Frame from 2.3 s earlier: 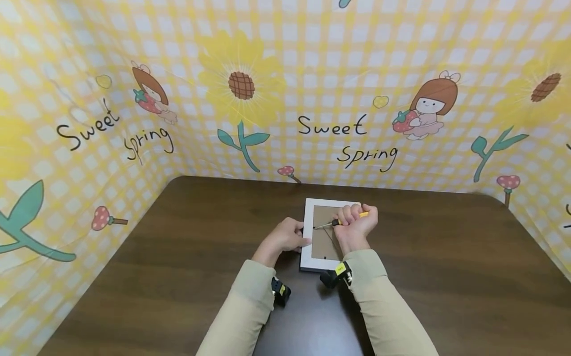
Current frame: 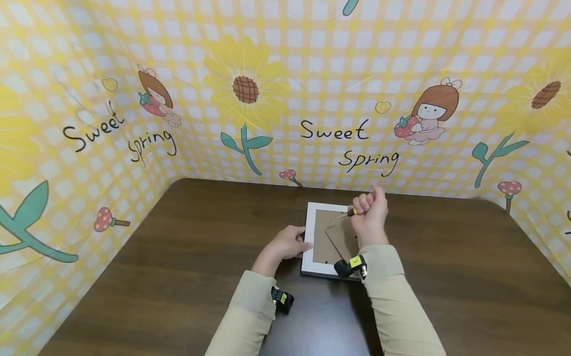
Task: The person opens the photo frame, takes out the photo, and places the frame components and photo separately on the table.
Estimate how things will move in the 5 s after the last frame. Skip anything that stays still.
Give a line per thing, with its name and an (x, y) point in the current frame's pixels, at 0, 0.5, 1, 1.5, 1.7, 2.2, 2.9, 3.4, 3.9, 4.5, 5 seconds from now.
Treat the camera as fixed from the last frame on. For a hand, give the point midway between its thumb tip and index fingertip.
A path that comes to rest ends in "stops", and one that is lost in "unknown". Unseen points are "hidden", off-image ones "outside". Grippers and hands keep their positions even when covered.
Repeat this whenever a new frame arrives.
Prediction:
white photo frame with cardboard back: (334, 238) (336, 240) (336, 240) (337, 240) (336, 239) (335, 237) (338, 238) (341, 241) (346, 244) stops
yellow-handled screwdriver: (353, 211) (380, 195) (361, 207) (356, 210) (356, 210) (360, 209) (369, 210) (374, 214) (380, 220) (384, 227) (387, 231)
left hand: (301, 239) (289, 249) (294, 254) (297, 259) (297, 257) (294, 250) (293, 245) (295, 244) (298, 239) (298, 233) (299, 230)
right hand: (363, 194) (357, 178) (336, 202) (335, 208) (336, 209) (340, 208) (351, 212) (358, 216) (367, 223) (374, 228) (377, 232)

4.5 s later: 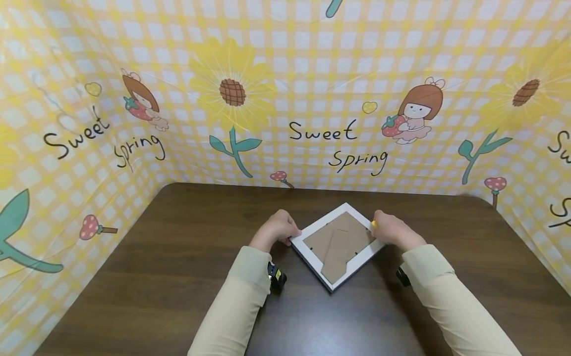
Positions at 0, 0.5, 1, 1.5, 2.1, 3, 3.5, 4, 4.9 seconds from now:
yellow-handled screwdriver: (375, 225) (377, 230) (379, 234) (376, 224) (372, 212) (374, 215) (377, 221) (382, 226) (396, 224)
left hand: (289, 235) (291, 231) (292, 228) (283, 222) (290, 248) (292, 242) (291, 238) (293, 236) (294, 231)

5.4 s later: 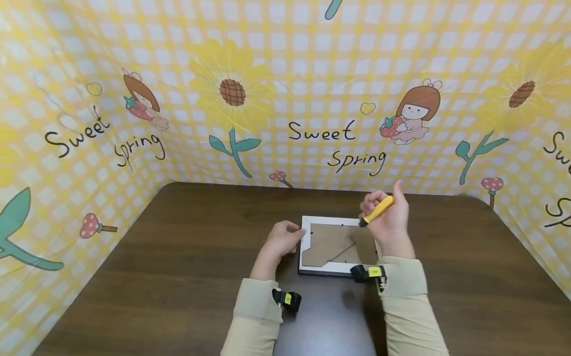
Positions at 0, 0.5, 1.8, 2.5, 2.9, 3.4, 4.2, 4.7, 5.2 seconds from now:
yellow-handled screwdriver: (370, 217) (348, 222) (337, 225) (334, 219) (318, 214) (303, 214) (323, 214) (334, 221) (334, 215)
left hand: (291, 229) (294, 234) (298, 242) (299, 244) (298, 248) (293, 247) (298, 246) stops
right hand: (375, 189) (358, 206) (344, 214) (334, 208) (313, 204) (294, 205) (321, 202) (337, 210) (338, 202)

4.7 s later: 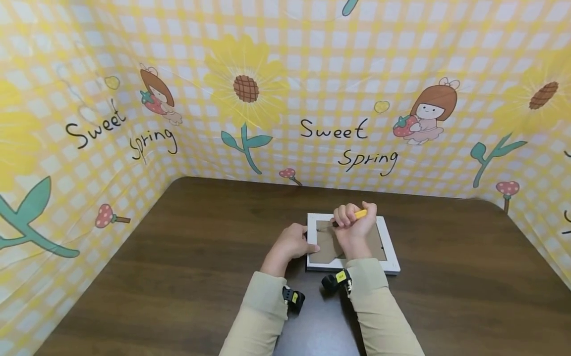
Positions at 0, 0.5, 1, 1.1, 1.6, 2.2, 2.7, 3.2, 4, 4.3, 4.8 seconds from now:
yellow-handled screwdriver: (344, 220) (344, 214) (364, 200) (365, 198) (373, 212) (377, 219) (380, 219) (380, 219) (383, 220) (384, 222) (388, 228)
left hand: (307, 243) (305, 239) (297, 244) (295, 245) (300, 251) (301, 251) (301, 250) (300, 249) (301, 246) (301, 243) (300, 239)
right hand: (347, 209) (348, 201) (345, 194) (342, 194) (351, 208) (358, 220) (359, 220) (359, 221) (363, 222) (365, 223) (369, 228)

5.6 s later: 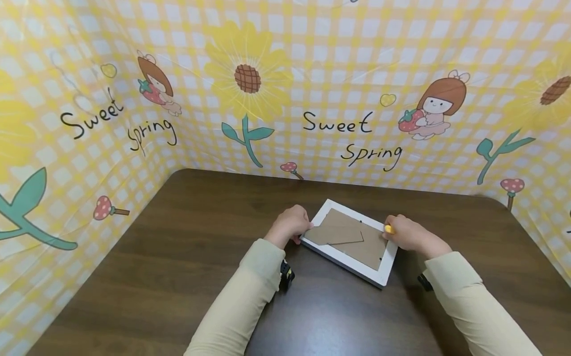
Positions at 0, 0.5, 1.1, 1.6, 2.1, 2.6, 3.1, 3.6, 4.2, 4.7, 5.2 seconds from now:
white photo frame with cardboard back: (352, 239) (351, 242) (351, 246) (351, 250) (352, 251) (352, 253) (351, 250) (349, 251) (345, 252) stops
yellow-handled screwdriver: (391, 230) (392, 238) (392, 247) (390, 257) (392, 225) (372, 218) (374, 220) (375, 223) (376, 230) (378, 234) (405, 216)
left hand: (299, 226) (300, 224) (302, 221) (305, 219) (293, 227) (303, 243) (303, 240) (303, 238) (303, 233) (303, 229) (302, 223)
right hand: (374, 232) (374, 240) (375, 249) (371, 255) (368, 229) (354, 226) (355, 228) (356, 232) (358, 239) (360, 242) (381, 193)

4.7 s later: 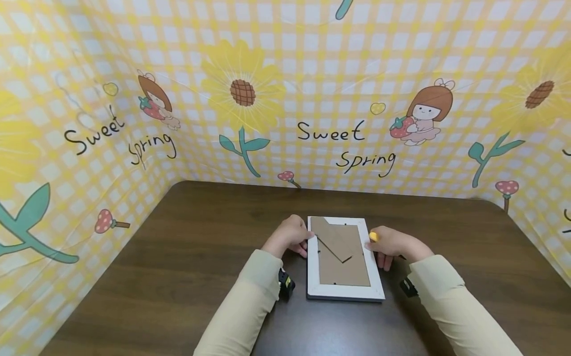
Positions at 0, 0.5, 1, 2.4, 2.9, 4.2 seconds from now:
yellow-handled screwdriver: (375, 238) (399, 220) (361, 226) (351, 239) (350, 238) (328, 233)
left hand: (301, 236) (299, 230) (297, 233) (301, 248) stops
right hand: (358, 248) (374, 198) (368, 211) (356, 224) (354, 223) (322, 222)

